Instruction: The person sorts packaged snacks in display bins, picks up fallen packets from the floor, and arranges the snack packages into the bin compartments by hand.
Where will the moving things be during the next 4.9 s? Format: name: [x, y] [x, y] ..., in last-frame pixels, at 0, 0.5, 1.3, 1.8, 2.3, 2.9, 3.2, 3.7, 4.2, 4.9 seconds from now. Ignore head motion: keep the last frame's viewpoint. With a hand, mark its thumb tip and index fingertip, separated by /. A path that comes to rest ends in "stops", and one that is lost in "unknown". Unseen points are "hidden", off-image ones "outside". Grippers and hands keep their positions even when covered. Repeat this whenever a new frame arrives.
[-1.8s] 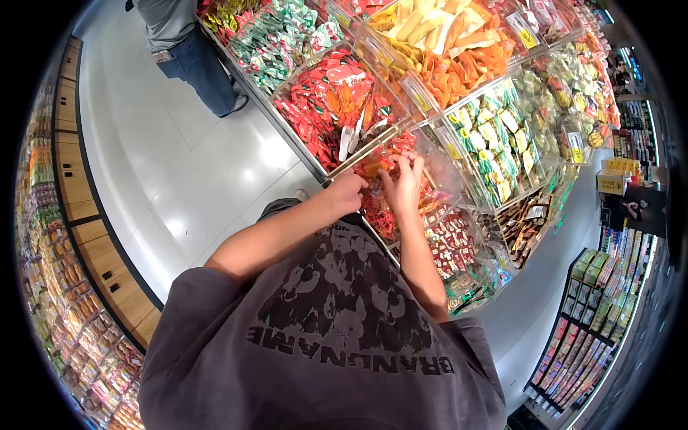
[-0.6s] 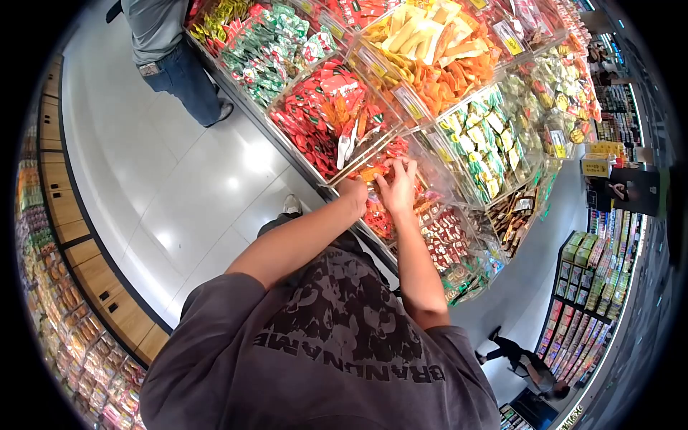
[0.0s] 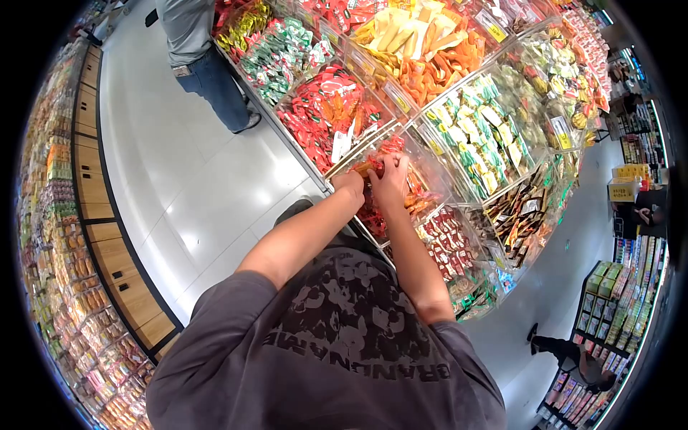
orange snack in clear red-edged packet: [364, 169] [369, 170] [365, 173] [357, 169] [351, 172] [345, 175] [345, 175] [345, 175] [345, 175] hidden
left hand: [352, 171]/[348, 171] [349, 167]/[361, 164] [363, 179]/[369, 170] [364, 179]/[369, 170] [328, 194]/[340, 180] [360, 216]/[359, 214] [369, 213]/[359, 200] [375, 208]/[358, 187] [364, 207]/[353, 197] [371, 180]/[376, 176]

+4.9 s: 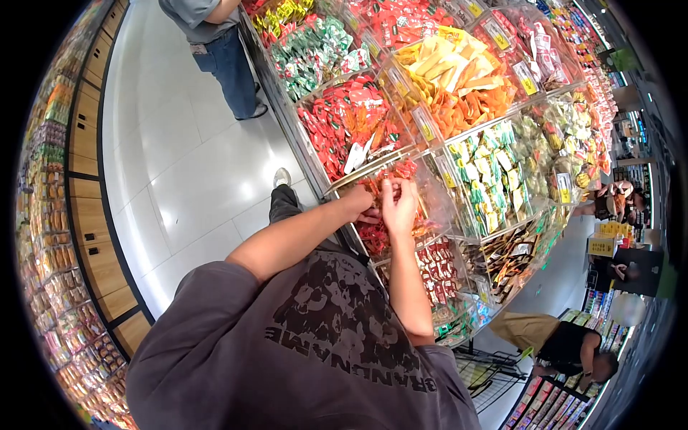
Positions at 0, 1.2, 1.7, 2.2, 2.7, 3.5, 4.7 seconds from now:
orange snack in clear red-edged packet: hidden hidden hidden [382, 138] [382, 138] [383, 126] [380, 202]
left hand: [376, 198]/[382, 195] [366, 194]/[367, 193] [369, 194]/[365, 192] [363, 196]/[366, 188] [368, 201]/[369, 194] [336, 186]/[343, 183] [362, 207]/[366, 206]
right hand: [385, 183]/[393, 182] [400, 185]/[401, 183] [403, 182]/[405, 179] [424, 182]/[424, 178] [430, 162]/[425, 157] [384, 125]/[392, 120] [392, 211]/[394, 199]

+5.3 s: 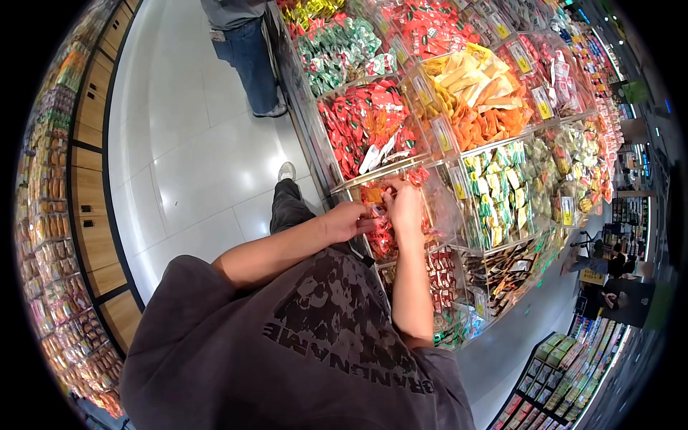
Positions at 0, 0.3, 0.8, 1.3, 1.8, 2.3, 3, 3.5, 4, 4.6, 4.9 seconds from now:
orange snack in clear red-edged packet: hidden hidden [404, 140] [404, 140] [400, 131] [406, 169] [384, 189] [389, 186] [384, 194] hidden hidden
left hand: [370, 211]/[373, 208] [372, 211]/[380, 203] [382, 216]/[383, 206] [385, 209]/[377, 201] [376, 206]/[370, 195] [377, 204]/[372, 196] [376, 187]/[383, 204] [378, 188]/[382, 197] [370, 179]/[382, 191] [371, 185]/[381, 195] [382, 196]/[368, 194]
right hand: [385, 193]/[387, 183] [390, 189]/[389, 179] [386, 190]/[389, 179] [390, 165]/[395, 157] [394, 143]/[392, 132] [410, 175]/[412, 174] [391, 208]/[379, 193] [406, 187]/[398, 172] [408, 175]/[411, 169] [386, 178]/[394, 177] [382, 184]/[389, 183]

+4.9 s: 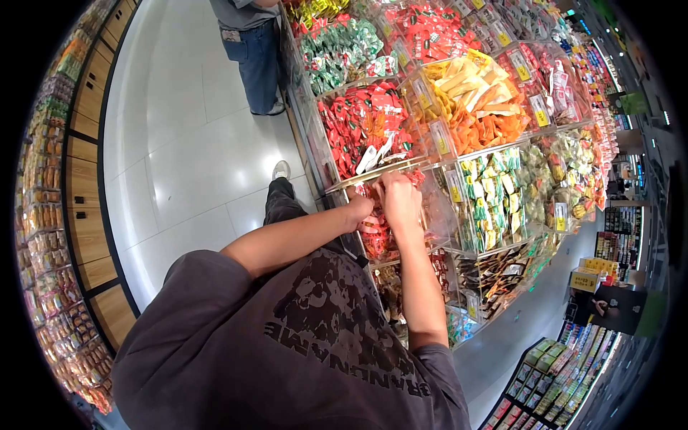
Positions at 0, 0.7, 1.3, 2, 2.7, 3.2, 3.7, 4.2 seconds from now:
left hand: [378, 197]/[363, 194] [382, 208]/[374, 199] [378, 215]/[356, 190] [378, 214]/[361, 191] [378, 215]/[370, 194] [378, 209]/[367, 197] [374, 201]/[358, 190] [375, 201]/[365, 190]
right hand: [379, 184]/[386, 184] [374, 189]/[377, 185] [377, 192]/[379, 190] [378, 197]/[374, 186] [387, 199]/[375, 183] [381, 207]/[392, 206] [384, 200]/[386, 198] [380, 188]/[383, 186]

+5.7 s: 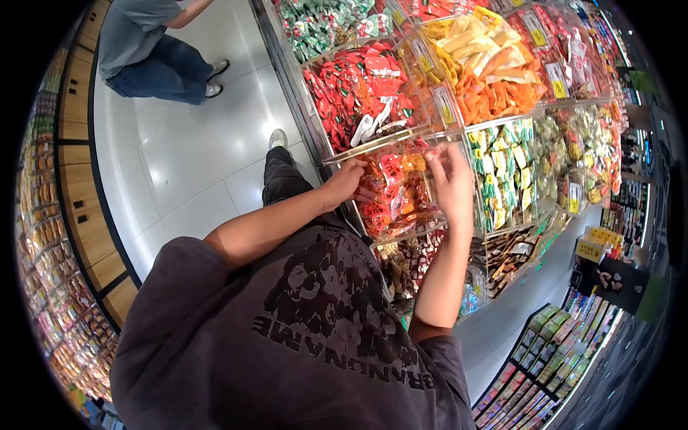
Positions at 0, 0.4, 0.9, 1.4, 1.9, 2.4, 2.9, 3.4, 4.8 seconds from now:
left hand: [362, 171]/[367, 165] [356, 162]/[364, 164] [354, 169]/[366, 160] [342, 175]/[352, 165] [355, 171]/[363, 168] [354, 173]/[365, 165] [365, 170]/[373, 165] [357, 178]/[375, 172] [316, 143]/[330, 140]
right hand: [428, 157]/[435, 157] [391, 184]/[396, 179] [368, 182]/[372, 180] [378, 184]/[382, 178] [376, 182]/[383, 178] [377, 174]/[381, 175] [391, 183]/[395, 180] [386, 197]/[431, 199] [391, 185]/[424, 176]

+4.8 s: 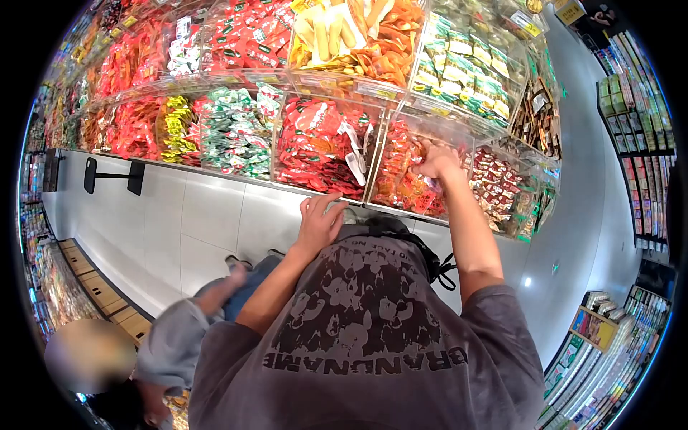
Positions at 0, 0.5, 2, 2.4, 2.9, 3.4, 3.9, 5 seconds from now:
orange snack in clear red-edged packet: [324, 147] [324, 147] [318, 146] [276, 146] [268, 158] [270, 161] [273, 162] [279, 164]
left hand: [340, 215]/[345, 204] [361, 215]/[370, 206] [325, 156]/[323, 146] [278, 156]/[275, 150] [268, 166]/[264, 161] [270, 169]/[266, 166] [273, 171]/[270, 167] [279, 174]/[275, 169]
right hand: [413, 173]/[424, 138] [406, 167]/[414, 137] [412, 167]/[420, 139] [406, 163]/[420, 138] [411, 161]/[417, 139] [404, 163]/[417, 135] [409, 155]/[422, 137] [417, 164]/[417, 148]

